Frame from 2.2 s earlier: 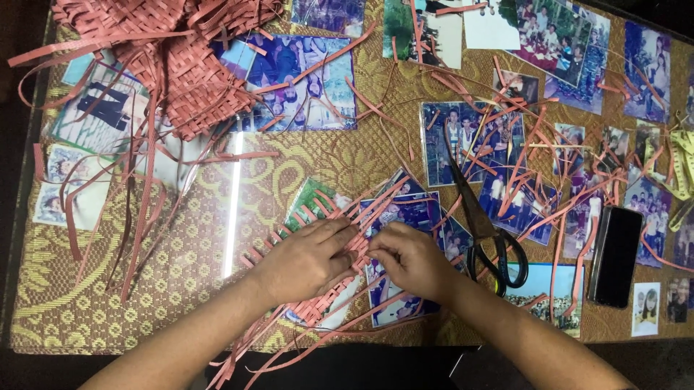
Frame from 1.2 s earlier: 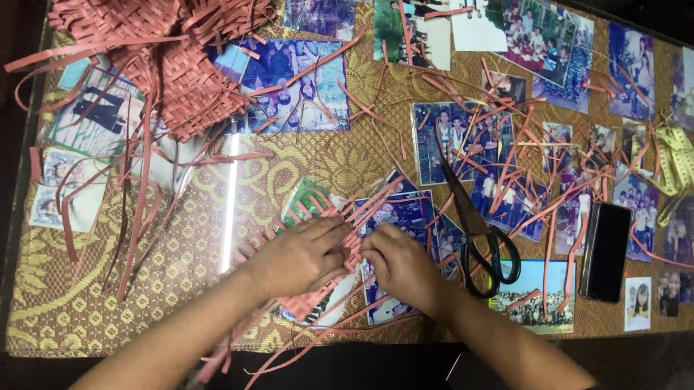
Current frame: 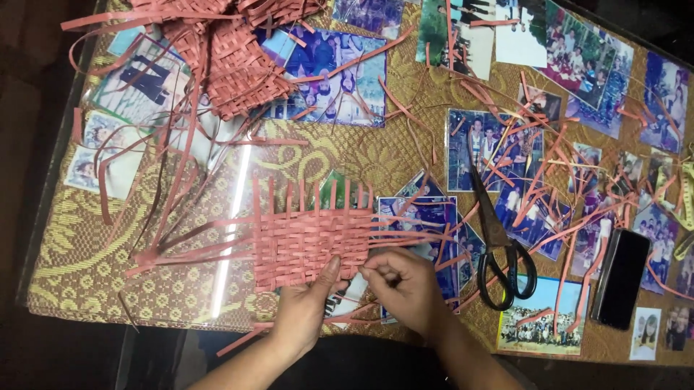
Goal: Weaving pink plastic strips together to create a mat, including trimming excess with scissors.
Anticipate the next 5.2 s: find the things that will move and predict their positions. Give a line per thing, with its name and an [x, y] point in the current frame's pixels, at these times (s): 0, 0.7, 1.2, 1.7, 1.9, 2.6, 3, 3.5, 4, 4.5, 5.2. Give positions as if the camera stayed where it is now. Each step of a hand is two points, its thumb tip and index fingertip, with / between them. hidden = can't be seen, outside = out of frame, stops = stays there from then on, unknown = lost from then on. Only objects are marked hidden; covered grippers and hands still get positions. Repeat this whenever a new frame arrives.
left hand: [337, 266]/[343, 260] [332, 264]/[341, 276] [329, 265]/[338, 265] [327, 265]/[331, 280] [324, 265]/[336, 282] [324, 268]/[331, 286] [324, 264]/[323, 295] [322, 265]/[323, 300] [321, 263]/[324, 293] [320, 266]/[316, 308] [326, 280]/[333, 284]
right hand: [364, 273]/[364, 277] [372, 278]/[366, 280] [368, 278]/[361, 272] [358, 271]/[364, 275] [360, 268]/[366, 273] [361, 270]/[361, 270] [357, 277]/[362, 261] [363, 283]/[357, 279] [357, 276]/[355, 276] [366, 283]/[366, 289] [365, 282]/[370, 291]

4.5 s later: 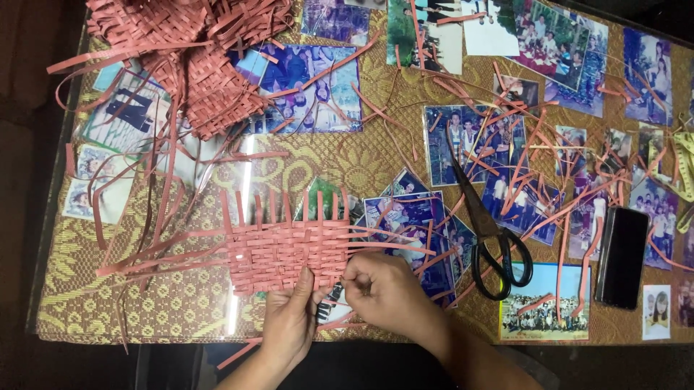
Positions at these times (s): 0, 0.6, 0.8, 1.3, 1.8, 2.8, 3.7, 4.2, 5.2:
pink woven mat with loose strip ends: [288, 256] [291, 266] [291, 268] [291, 266] [293, 268] [296, 268] [290, 267] stops
left hand: [308, 272]/[306, 312] [316, 285]/[323, 288] [317, 289]/[325, 299] [316, 285]/[311, 309] [316, 285]/[325, 298] [318, 285]/[329, 299] [314, 284]/[319, 300] [317, 284]/[327, 289] [321, 291]/[329, 292]
right hand: [351, 284]/[350, 290] [350, 283]/[355, 291] [351, 282]/[351, 289] [357, 284]/[351, 275] [355, 289]/[346, 284] [348, 290]/[345, 288] [351, 287]/[346, 295] [344, 283]/[349, 293] [348, 274]/[345, 284]

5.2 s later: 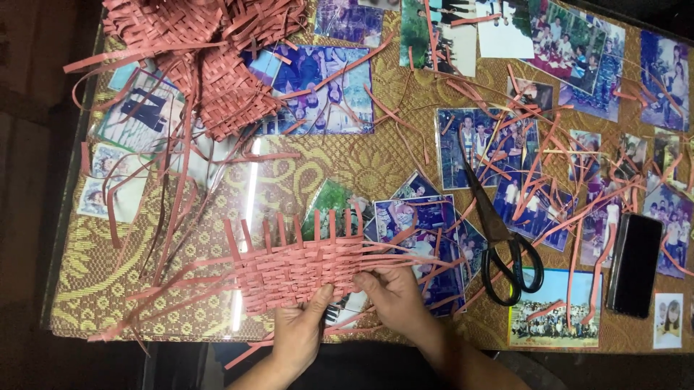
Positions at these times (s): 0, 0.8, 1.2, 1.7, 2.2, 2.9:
pink woven mat with loose strip ends: [300, 273] [286, 272] [297, 264] [330, 258] [338, 247] [342, 233]
left hand: [330, 292]/[337, 293] [324, 291]/[327, 297] [330, 295]/[333, 303] [317, 285]/[331, 254] [292, 234]/[313, 218] [295, 259]/[303, 233]
right hand: [357, 276]/[354, 286] [368, 294]/[364, 303] [374, 284]/[363, 290] [381, 305]/[383, 294] [367, 311]/[367, 301] [348, 342]/[342, 349]

